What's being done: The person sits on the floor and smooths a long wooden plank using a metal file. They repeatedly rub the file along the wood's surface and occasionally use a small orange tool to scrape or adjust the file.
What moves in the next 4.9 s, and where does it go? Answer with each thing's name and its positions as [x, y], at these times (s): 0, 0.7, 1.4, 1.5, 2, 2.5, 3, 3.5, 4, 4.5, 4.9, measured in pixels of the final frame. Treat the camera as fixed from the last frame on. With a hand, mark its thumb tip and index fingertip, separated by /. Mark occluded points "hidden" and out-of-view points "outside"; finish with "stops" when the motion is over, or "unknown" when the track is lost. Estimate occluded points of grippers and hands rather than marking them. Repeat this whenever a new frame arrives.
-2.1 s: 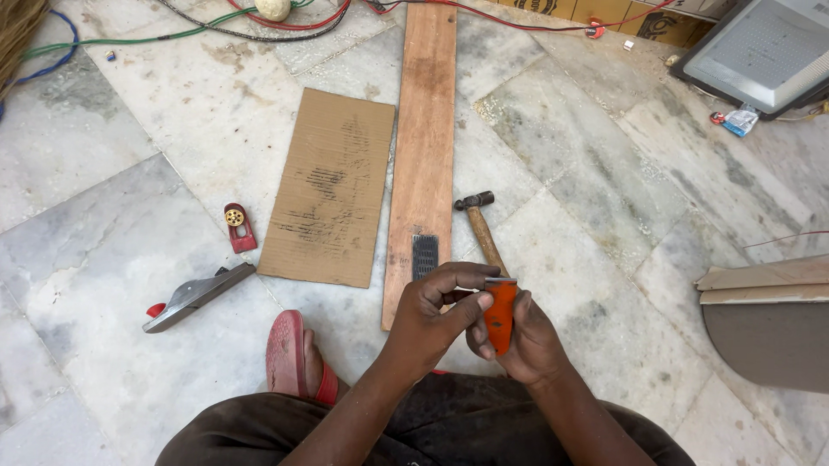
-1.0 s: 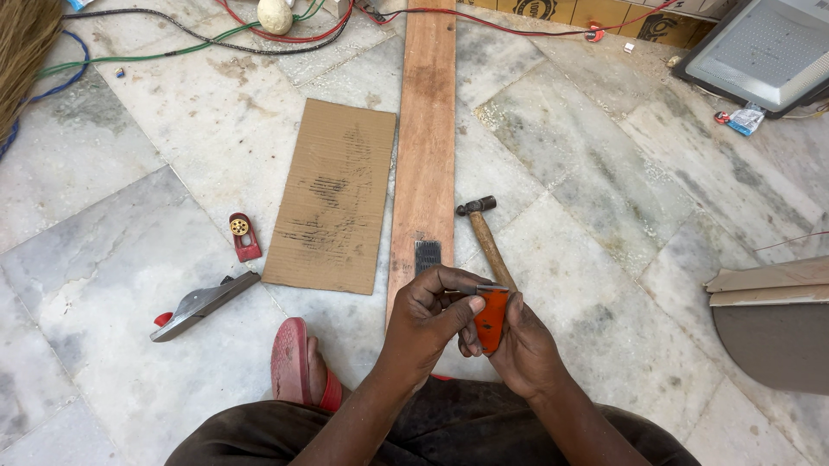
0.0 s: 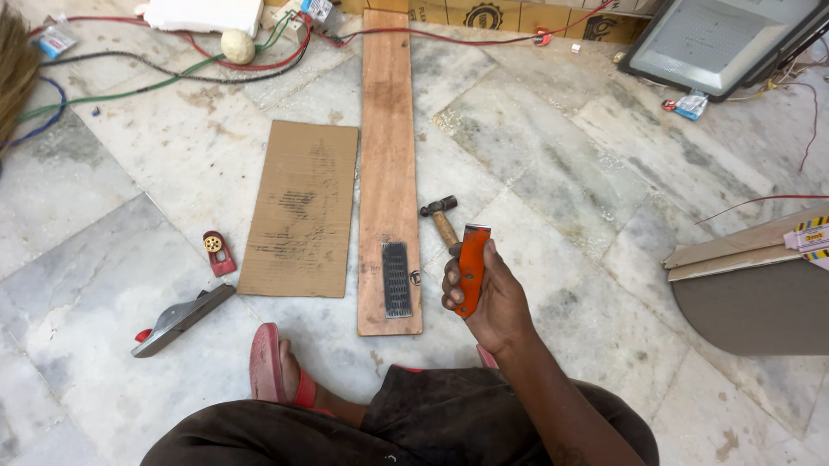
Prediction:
orange plane blade: [471, 271] [474, 274] [479, 259] [489, 232] [503, 236] [437, 261] [443, 281] [432, 278] [419, 282] [417, 294] [420, 299]
left hand: [448, 368]/[440, 351] [422, 360]/[415, 341] [389, 344]/[382, 327] [378, 354]/[372, 337] [298, 390]/[291, 373] [311, 434]/[305, 416] [422, 358]/[422, 342] [379, 297]/[372, 269] [398, 269]/[404, 260] [394, 277]/[397, 270] [396, 283]/[400, 276]
right hand: [494, 241]/[456, 254] [487, 250]/[458, 257] [491, 232]/[463, 240] [503, 208]/[474, 214] [517, 217]/[490, 218] [446, 242]/[425, 246] [451, 249]/[424, 265] [437, 246]/[413, 265] [431, 252]/[406, 274] [434, 266]/[405, 287] [440, 276]/[407, 285]

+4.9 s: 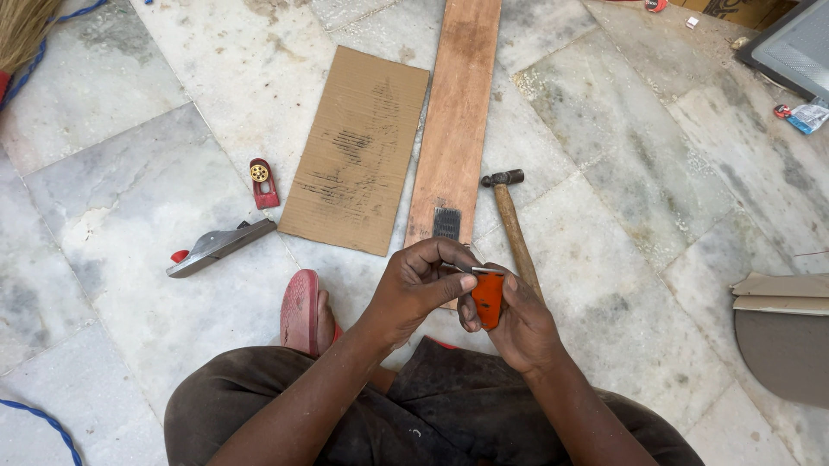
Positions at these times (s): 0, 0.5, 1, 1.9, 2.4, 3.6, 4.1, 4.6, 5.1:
orange plane blade: [488, 298] [493, 298] [486, 296] [469, 259] [462, 276] [458, 261] stops
left hand: [471, 279]/[475, 271] [474, 285]/[477, 275] [471, 285]/[471, 278] [441, 258]/[439, 239] [429, 281]/[437, 242] [423, 280]/[432, 238] stops
right hand: [512, 274]/[471, 275] [515, 294]/[483, 290] [505, 300]/[481, 293] [463, 269]/[473, 258] [455, 282]/[457, 275] [459, 265]/[462, 263] [460, 271]/[462, 265] stops

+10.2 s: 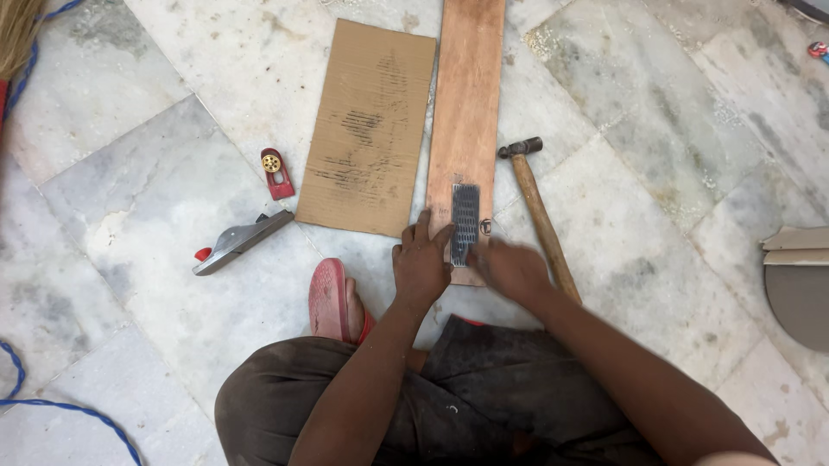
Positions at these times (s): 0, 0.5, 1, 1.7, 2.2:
orange plane blade: [471, 255] [468, 246] [468, 234] [475, 260] [477, 264]
right hand: [471, 262]/[478, 259] [470, 253]/[477, 251] [469, 241]/[476, 242] [476, 266]/[481, 260] [477, 264]/[483, 258]

